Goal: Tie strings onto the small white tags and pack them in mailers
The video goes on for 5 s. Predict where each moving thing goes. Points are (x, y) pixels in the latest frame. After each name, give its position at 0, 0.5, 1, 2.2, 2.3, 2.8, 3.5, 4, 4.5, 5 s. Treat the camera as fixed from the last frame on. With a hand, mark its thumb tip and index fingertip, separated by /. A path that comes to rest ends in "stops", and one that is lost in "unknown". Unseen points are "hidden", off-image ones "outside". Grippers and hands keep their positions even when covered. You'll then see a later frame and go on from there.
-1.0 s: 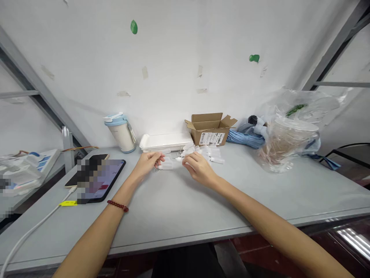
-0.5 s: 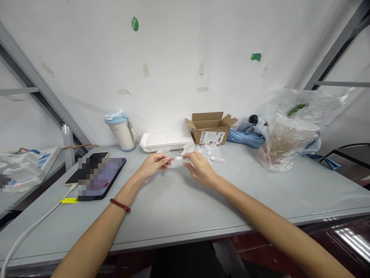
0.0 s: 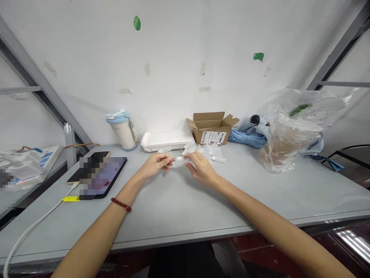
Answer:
small white tag: (180, 158) (180, 158) (180, 160) (180, 164) (181, 165) (180, 163) (180, 165) (179, 162) (178, 161) (164, 152)
left hand: (174, 158)/(173, 164) (175, 158)/(173, 163) (176, 159)/(174, 164) (178, 165)/(176, 171) (177, 166)/(176, 171) (177, 163)/(175, 170) (176, 164)/(173, 169) (175, 159)/(173, 166) (173, 160)/(170, 165) (158, 152)/(155, 155)
right hand: (185, 163)/(183, 159) (185, 163)/(183, 159) (186, 163)/(183, 160) (188, 166)/(182, 166) (187, 166)/(182, 167) (187, 165)/(183, 166) (187, 164)/(183, 164) (186, 163)/(182, 163) (183, 166)/(179, 162) (193, 157)/(189, 156)

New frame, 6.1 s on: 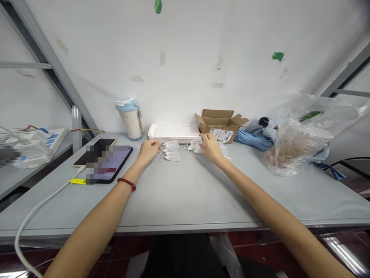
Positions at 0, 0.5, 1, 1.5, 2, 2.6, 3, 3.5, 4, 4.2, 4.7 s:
small white tag: (197, 141) (195, 142) (194, 146) (193, 148) (192, 148) (191, 149) (191, 151) (189, 153) stops
left hand: (161, 143)/(163, 145) (162, 143)/(164, 145) (176, 146)/(175, 147) (182, 157)/(180, 160) (182, 153)/(179, 156) stops
right hand: (201, 144)/(198, 137) (201, 143)/(197, 139) (200, 146)/(198, 149) (199, 146)/(198, 152) (199, 146)/(198, 154) (198, 147)/(198, 154) (197, 149)/(197, 158) (195, 151)/(198, 161) (195, 152)/(198, 163) (194, 152)/(197, 164) (194, 151)/(193, 156)

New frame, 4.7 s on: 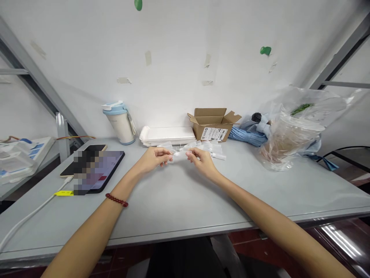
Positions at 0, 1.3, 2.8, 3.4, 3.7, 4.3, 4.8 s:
small white tag: (181, 154) (179, 155) (165, 149) stops
left hand: (173, 158)/(173, 158) (173, 155)/(170, 160) (160, 152)/(156, 156) (159, 150)/(156, 156) (153, 148)/(153, 152) (154, 147)/(155, 151) (156, 148)/(157, 152)
right hand: (187, 153)/(187, 158) (187, 156)/(184, 152) (180, 167)/(174, 151) (182, 161)/(175, 154) (194, 155)/(183, 151) (192, 155)/(186, 154) (195, 156)/(187, 155)

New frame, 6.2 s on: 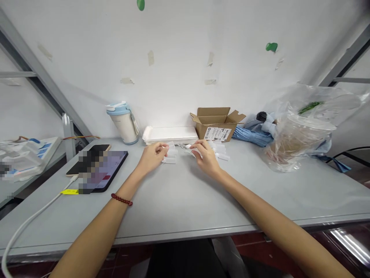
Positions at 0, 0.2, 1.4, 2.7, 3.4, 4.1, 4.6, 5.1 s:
small white tag: (191, 147) (190, 148) (186, 154) (186, 156) (185, 159) stops
left hand: (169, 148)/(169, 149) (176, 152)/(176, 147) (179, 155)/(181, 159) (180, 157)/(181, 161) (182, 162)/(181, 168) (183, 157)/(180, 164) (184, 158)/(180, 165) (185, 160)/(180, 166)
right hand: (195, 150)/(190, 149) (193, 150)/(190, 150) (189, 150)/(189, 152) (188, 152)/(189, 154) stops

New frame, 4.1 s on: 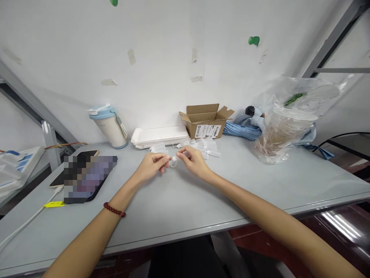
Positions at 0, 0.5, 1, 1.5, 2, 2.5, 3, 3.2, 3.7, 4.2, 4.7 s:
small white tag: (175, 158) (175, 158) (176, 159) (176, 158) (177, 160) (177, 156) (158, 148) stops
small white tag: hidden hidden hidden hidden hidden hidden (188, 159) (187, 159) (185, 156) (184, 153) (184, 152)
left hand: (172, 158)/(170, 165) (173, 159)/(169, 166) (174, 160)/(170, 167) (175, 160)/(170, 167) (174, 161)/(170, 168) (172, 155)/(171, 164) (152, 151)/(147, 157) (152, 154)/(147, 159) (151, 153)/(146, 158) (175, 167)/(177, 159) (173, 166)/(171, 157)
right hand: (178, 154)/(177, 157) (178, 152)/(180, 156) (179, 152)/(179, 157) (180, 152)/(179, 157) (180, 154)/(179, 158) (180, 150)/(179, 152) (188, 153)/(186, 149) (187, 156)/(189, 150) (185, 162)/(186, 155) (185, 156)/(184, 152) (184, 156)/(184, 151)

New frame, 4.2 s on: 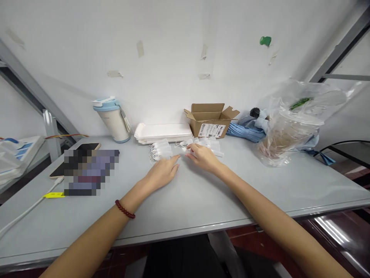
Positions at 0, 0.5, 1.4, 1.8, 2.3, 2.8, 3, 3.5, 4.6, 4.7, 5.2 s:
small white tag: (187, 151) (187, 149) (184, 149) (183, 149) (178, 151) (178, 152) (177, 151) (177, 153) stops
left hand: (177, 164)/(179, 156) (175, 163)/(174, 154) (173, 162)/(171, 150) (169, 148)/(169, 143) (171, 147)/(172, 151) (171, 147)/(172, 151) (170, 148)/(172, 152) (170, 148)/(172, 151) (170, 148)/(172, 153) (170, 148)/(172, 153) (171, 152)/(172, 156)
right hand: (188, 154)/(187, 149) (187, 154)/(187, 149) (186, 154)/(185, 149) (184, 154)/(183, 149) (181, 157)/(180, 152) (181, 158)/(179, 152) (182, 157)/(179, 152) (181, 157)/(178, 153) (181, 158)/(178, 154) stops

